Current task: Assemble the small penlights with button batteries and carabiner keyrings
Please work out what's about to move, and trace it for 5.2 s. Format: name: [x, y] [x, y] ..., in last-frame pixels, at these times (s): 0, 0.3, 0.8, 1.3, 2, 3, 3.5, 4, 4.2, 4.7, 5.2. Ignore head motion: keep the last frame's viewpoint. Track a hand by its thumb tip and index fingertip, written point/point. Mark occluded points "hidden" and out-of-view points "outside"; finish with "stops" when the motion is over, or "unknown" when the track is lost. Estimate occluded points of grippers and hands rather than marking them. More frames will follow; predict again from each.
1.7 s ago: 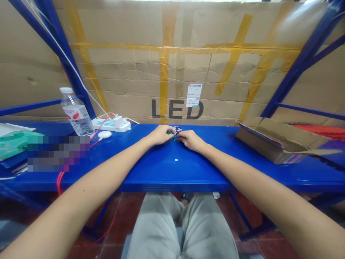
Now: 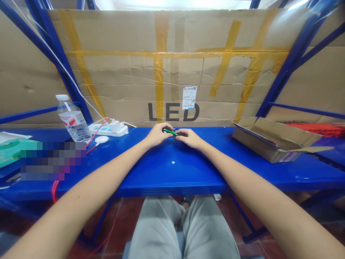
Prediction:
green penlight: [170, 132] [171, 132] [174, 134] [173, 137] [171, 137] [169, 139] stops
left hand: [173, 135]/[173, 131] [174, 135]/[175, 128] [173, 134]/[174, 132] [162, 115]/[174, 124] [163, 116]/[176, 127] [160, 121]/[169, 130] [160, 123]/[170, 130] [157, 122]/[171, 129] stops
right hand: [176, 138]/[174, 137] [174, 137]/[175, 138] [174, 138]/[177, 139] [173, 141]/[173, 140] [172, 140]/[173, 141] [170, 141]/[163, 140] stops

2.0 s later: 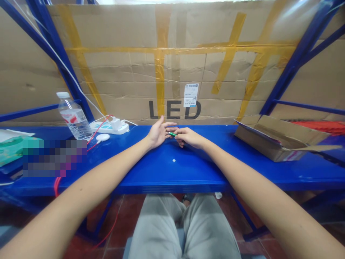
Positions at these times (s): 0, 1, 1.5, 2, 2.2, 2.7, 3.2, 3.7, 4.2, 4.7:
left hand: [164, 114]/[177, 125] [161, 119]/[170, 128] [161, 120]/[171, 128] [158, 120]/[172, 127] stops
right hand: [173, 138]/[174, 139] [171, 139]/[164, 138] [171, 139]/[164, 137] [170, 140]/[164, 139] [171, 140]/[164, 139] [172, 140]/[165, 137] [173, 140]/[165, 137] [172, 139]/[164, 135] [174, 138]/[166, 136] [174, 138]/[167, 137]

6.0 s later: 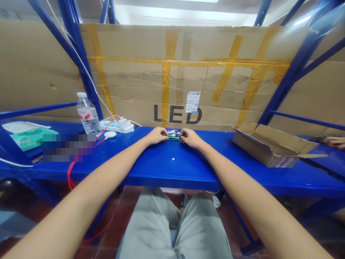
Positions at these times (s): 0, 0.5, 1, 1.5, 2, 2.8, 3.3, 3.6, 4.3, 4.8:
left hand: [169, 138]/[168, 137] [166, 138]/[166, 138] [163, 134]/[162, 134] [155, 136]/[154, 136] [155, 137]/[155, 136] [168, 139]/[169, 139] [174, 142]/[171, 143] [172, 137]/[175, 135] [174, 137]/[175, 141] [174, 139]/[175, 140]
right hand: [183, 139]/[179, 136] [181, 139]/[179, 139] [189, 135]/[185, 135] [197, 138]/[195, 139] [197, 139]/[195, 139] [183, 140]/[179, 137] [180, 142]/[178, 143] [179, 138]/[178, 137] stops

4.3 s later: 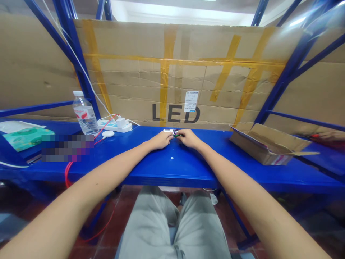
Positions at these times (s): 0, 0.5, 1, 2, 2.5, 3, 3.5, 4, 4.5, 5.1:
green penlight: [171, 137] [170, 137] [174, 136] [182, 136] [167, 137] [168, 138] [169, 139] [170, 139] [163, 132] [159, 141]
left hand: [173, 136]/[173, 140] [172, 138]/[173, 139] [172, 140]/[173, 143] [167, 137]/[169, 138] [166, 138]/[172, 139] [165, 140]/[172, 142] [167, 140]/[172, 144] [168, 141]/[172, 144] [164, 135]/[165, 132] [162, 136]/[160, 136]
right hand: [178, 137]/[176, 139] [180, 136]/[178, 138] [182, 136]/[182, 138] [182, 137]/[183, 139] [178, 135]/[179, 134] [177, 137]/[178, 135] [178, 136]/[178, 136] [178, 137]/[178, 136] [182, 134]/[182, 135] [181, 136]/[182, 137]

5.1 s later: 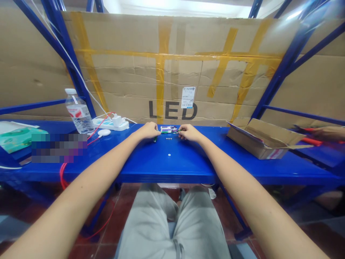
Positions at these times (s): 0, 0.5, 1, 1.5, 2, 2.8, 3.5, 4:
green carabiner keyring: [179, 133] [177, 134] [174, 134] [172, 132] [171, 131] [168, 136] [170, 136] [179, 136]
left hand: [159, 133]/[157, 134] [161, 137]/[159, 137] [173, 134]/[174, 133] [169, 132]/[169, 132] [168, 130]/[168, 131] [164, 135]/[165, 135] [161, 126]/[163, 124] [160, 133]/[157, 131]
right hand: [179, 133]/[179, 133] [176, 135]/[178, 135] [173, 135]/[173, 133] [174, 135]/[168, 132] [173, 131]/[171, 132] [170, 136]/[171, 137] [173, 134]/[172, 135] [181, 135]/[180, 136]

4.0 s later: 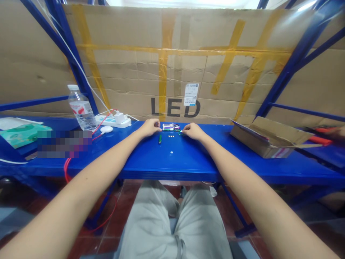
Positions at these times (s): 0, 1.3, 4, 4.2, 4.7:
left hand: [162, 130]/[159, 128] [161, 133]/[161, 135] [164, 131]/[166, 131] [165, 128]/[168, 129] [167, 120]/[170, 122]
right hand: [183, 132]/[182, 134] [183, 138]/[181, 137] [179, 114]/[178, 119] [180, 116]/[177, 116] [177, 118]/[177, 118]

